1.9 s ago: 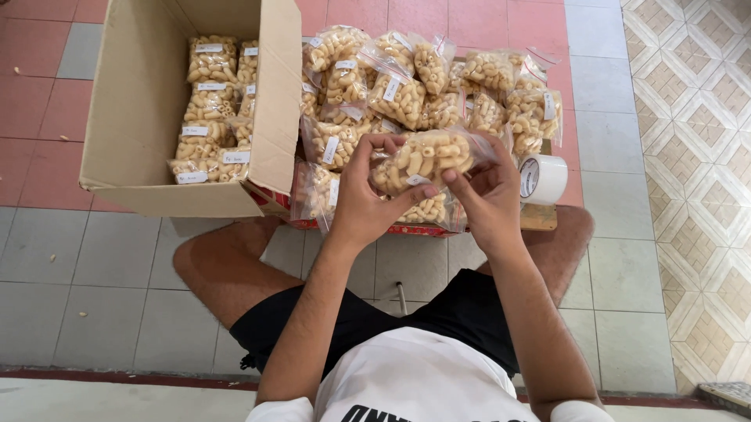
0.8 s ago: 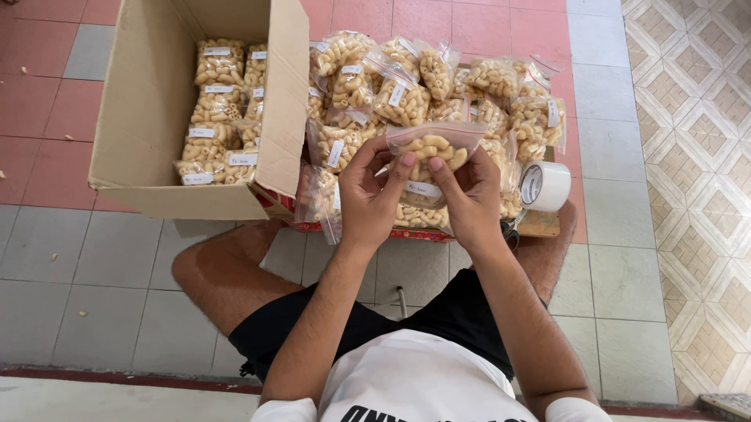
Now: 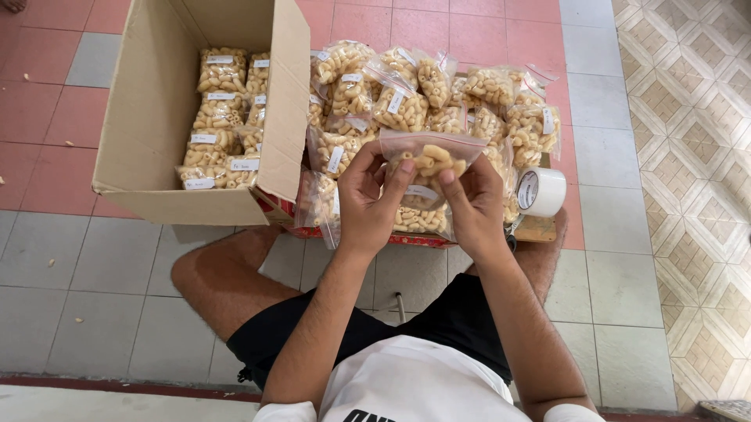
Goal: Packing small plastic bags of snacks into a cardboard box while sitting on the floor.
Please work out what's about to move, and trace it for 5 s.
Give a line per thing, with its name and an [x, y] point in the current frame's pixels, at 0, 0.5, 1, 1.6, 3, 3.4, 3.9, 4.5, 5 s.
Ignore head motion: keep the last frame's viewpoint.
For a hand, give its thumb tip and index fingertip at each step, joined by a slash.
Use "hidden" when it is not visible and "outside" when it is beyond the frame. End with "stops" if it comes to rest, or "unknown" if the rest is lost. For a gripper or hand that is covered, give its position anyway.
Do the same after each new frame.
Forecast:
clear zip bag of snacks with white label: [427, 168] [434, 166] [434, 167] [430, 167] [425, 173] [412, 186] [410, 195] [419, 187] [432, 187]
left hand: [415, 164]/[412, 147] [423, 162]/[422, 152] [430, 170]/[423, 158] [424, 166]/[420, 164] [399, 162]/[401, 178] [390, 160]/[352, 134] [389, 161]/[366, 139] [422, 201]/[403, 135] [437, 220]/[413, 148]
right hand: [439, 173]/[436, 154] [440, 164]/[441, 153] [440, 159]/[440, 164] [466, 151]/[443, 169] [420, 195]/[418, 188] [395, 215]/[399, 184] [393, 219]/[399, 175] [411, 213]/[432, 156] [417, 215]/[447, 151]

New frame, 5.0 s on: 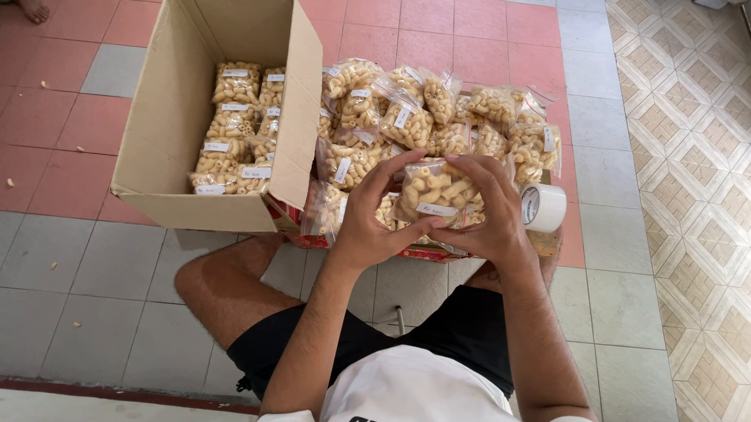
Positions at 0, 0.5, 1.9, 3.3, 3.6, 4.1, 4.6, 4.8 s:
clear zip bag of snacks with white label: [437, 192] [441, 192] [421, 187] [347, 197] [342, 193] [333, 163] [195, 86] [188, 117]
left hand: [441, 224]/[420, 155] [441, 217]/[422, 164] [423, 210]/[398, 165] [347, 221]/[323, 181] [336, 215]/[303, 170] [209, 195]/[195, 176] [182, 205]/[183, 195] [182, 209]/[183, 199]
right hand: [422, 220]/[452, 159] [422, 233]/[464, 141] [448, 175]/[448, 143] [342, 215]/[335, 170] [347, 209]/[343, 167] [332, 162]/[332, 135] [193, 77]/[188, 59] [172, 104]/[183, 98]

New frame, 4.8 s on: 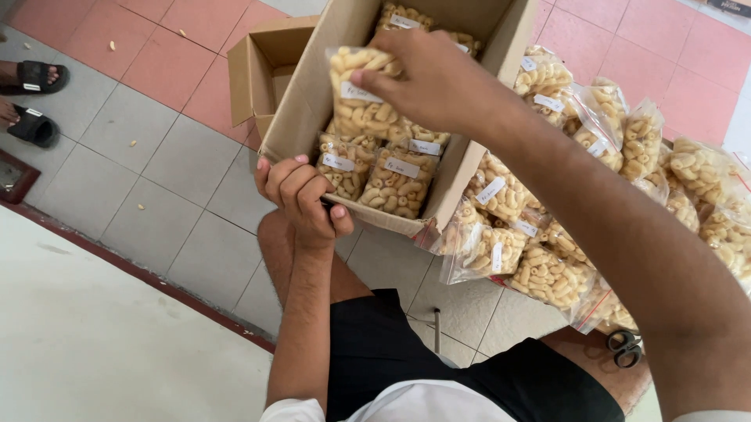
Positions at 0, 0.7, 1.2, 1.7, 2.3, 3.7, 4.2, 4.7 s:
clear zip bag of snacks with white label: [368, 94] [343, 159] [340, 156] [341, 156] [341, 154] [360, 182] stops
large open cardboard box: [397, 96] [392, 100] [391, 100] [390, 100] [391, 102] [411, 113] [425, 124] [430, 124]
left hand: [333, 208]/[328, 189] [342, 214]/[332, 188] [343, 211]/[333, 186] [343, 207]/[334, 183] [346, 208]/[335, 183] [352, 222]/[330, 190] [352, 229]/[340, 202] [351, 228]/[342, 206]
right hand: [364, 76]/[370, 66] [333, 152]/[346, 139] [337, 147]/[345, 136] [342, 149]/[336, 130] [342, 145]/[330, 123] [518, 276]/[511, 251] [704, 301]/[727, 283] [707, 298]/[749, 278]

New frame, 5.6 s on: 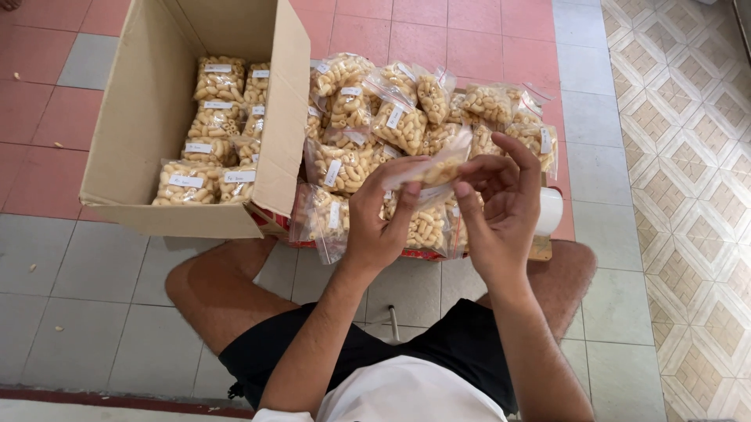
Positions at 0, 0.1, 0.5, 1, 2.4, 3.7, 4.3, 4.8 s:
clear zip bag of snacks with white label: [432, 168] [419, 180] [416, 194] [422, 184] [431, 186] [423, 192] stops
left hand: [414, 185]/[424, 165] [400, 187]/[410, 169] [396, 190]/[393, 173] [394, 187]/[404, 186] [412, 183]/[378, 162] [401, 180]/[374, 169] [409, 176]/[381, 167] [409, 177]/[385, 166]
right hand: [455, 185]/[494, 136] [439, 188]/[472, 143] [446, 190]/[446, 185] [434, 187]/[434, 180] [452, 183]/[453, 187] [435, 217]/[429, 184] [411, 226]/[440, 177] [413, 223]/[443, 173]

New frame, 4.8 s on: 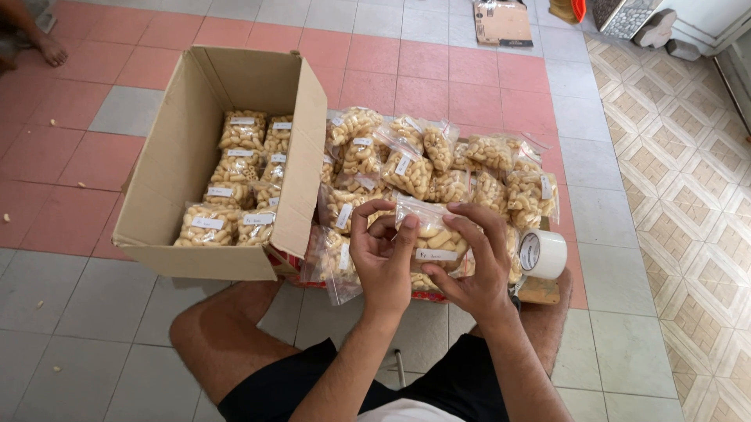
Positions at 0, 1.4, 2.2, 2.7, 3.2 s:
clear zip bag of snacks with white label: [432, 237] [462, 243] [450, 235] [439, 240] [397, 251]
left hand: [416, 220]/[392, 209] [468, 274]/[445, 209] [451, 259]/[434, 204] [438, 265]/[429, 221] [396, 279]/[375, 225]
right hand: [420, 263]/[447, 217] [474, 256]/[484, 217] [450, 244]/[462, 201] [439, 287]/[446, 216] [418, 280]/[407, 219]

